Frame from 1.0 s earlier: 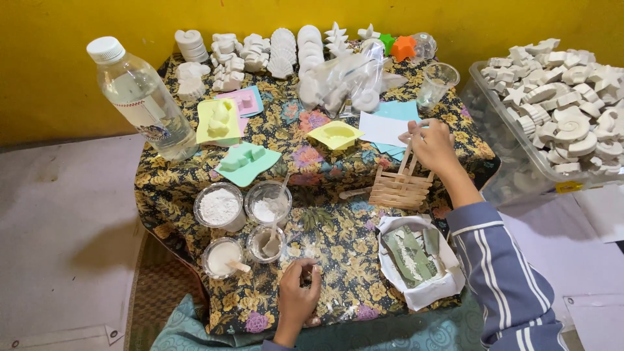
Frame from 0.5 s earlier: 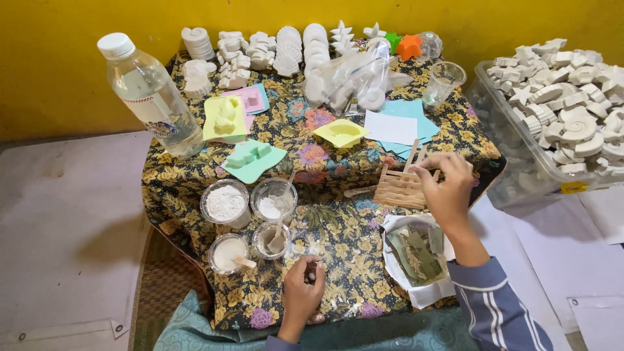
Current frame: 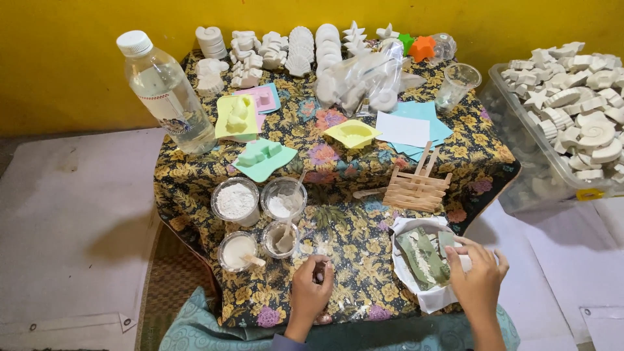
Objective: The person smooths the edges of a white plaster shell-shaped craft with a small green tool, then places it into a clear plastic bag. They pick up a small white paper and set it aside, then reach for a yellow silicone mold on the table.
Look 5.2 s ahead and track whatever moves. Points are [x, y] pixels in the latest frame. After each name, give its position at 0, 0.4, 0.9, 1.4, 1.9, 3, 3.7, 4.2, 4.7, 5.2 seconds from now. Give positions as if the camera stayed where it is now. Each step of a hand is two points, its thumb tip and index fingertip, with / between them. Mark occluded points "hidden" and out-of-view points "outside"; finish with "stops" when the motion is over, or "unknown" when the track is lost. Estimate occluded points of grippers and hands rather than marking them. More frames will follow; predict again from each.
pink mold with blue backing: [261, 98] [261, 98] [261, 98] [261, 98] [261, 98] [258, 98] [289, 113] [286, 113] [302, 117] [301, 109]
left hand: [330, 265]/[330, 264] [330, 265]/[332, 265] [328, 264]/[330, 264] [311, 270]/[315, 272] [309, 266]/[313, 270] [316, 263]/[319, 270] stops
right hand: [447, 250]/[453, 258] [448, 277]/[446, 265] [390, 273]/[400, 254] [286, 258]/[294, 233] [336, 202]/[331, 190] [260, 99]/[278, 93] [310, 112]/[316, 110] [290, 98]/[308, 106] [314, 110]/[316, 111] [313, 108]/[315, 100]

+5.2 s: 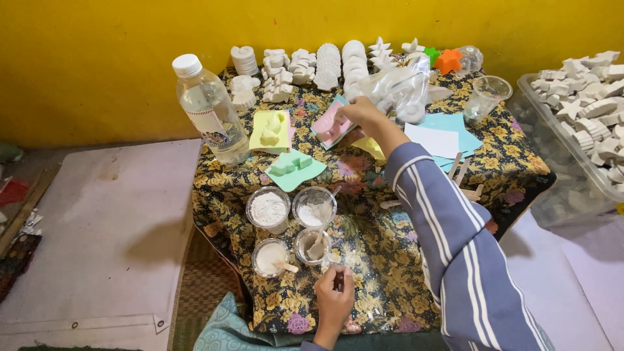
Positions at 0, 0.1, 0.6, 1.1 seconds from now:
yellow shell-shaped mold: [371, 145] [371, 145] [371, 145] [295, 110]
right hand: [343, 121]/[345, 113] [341, 116]/[344, 111] [380, 179]/[382, 144] [325, 99]/[320, 107]

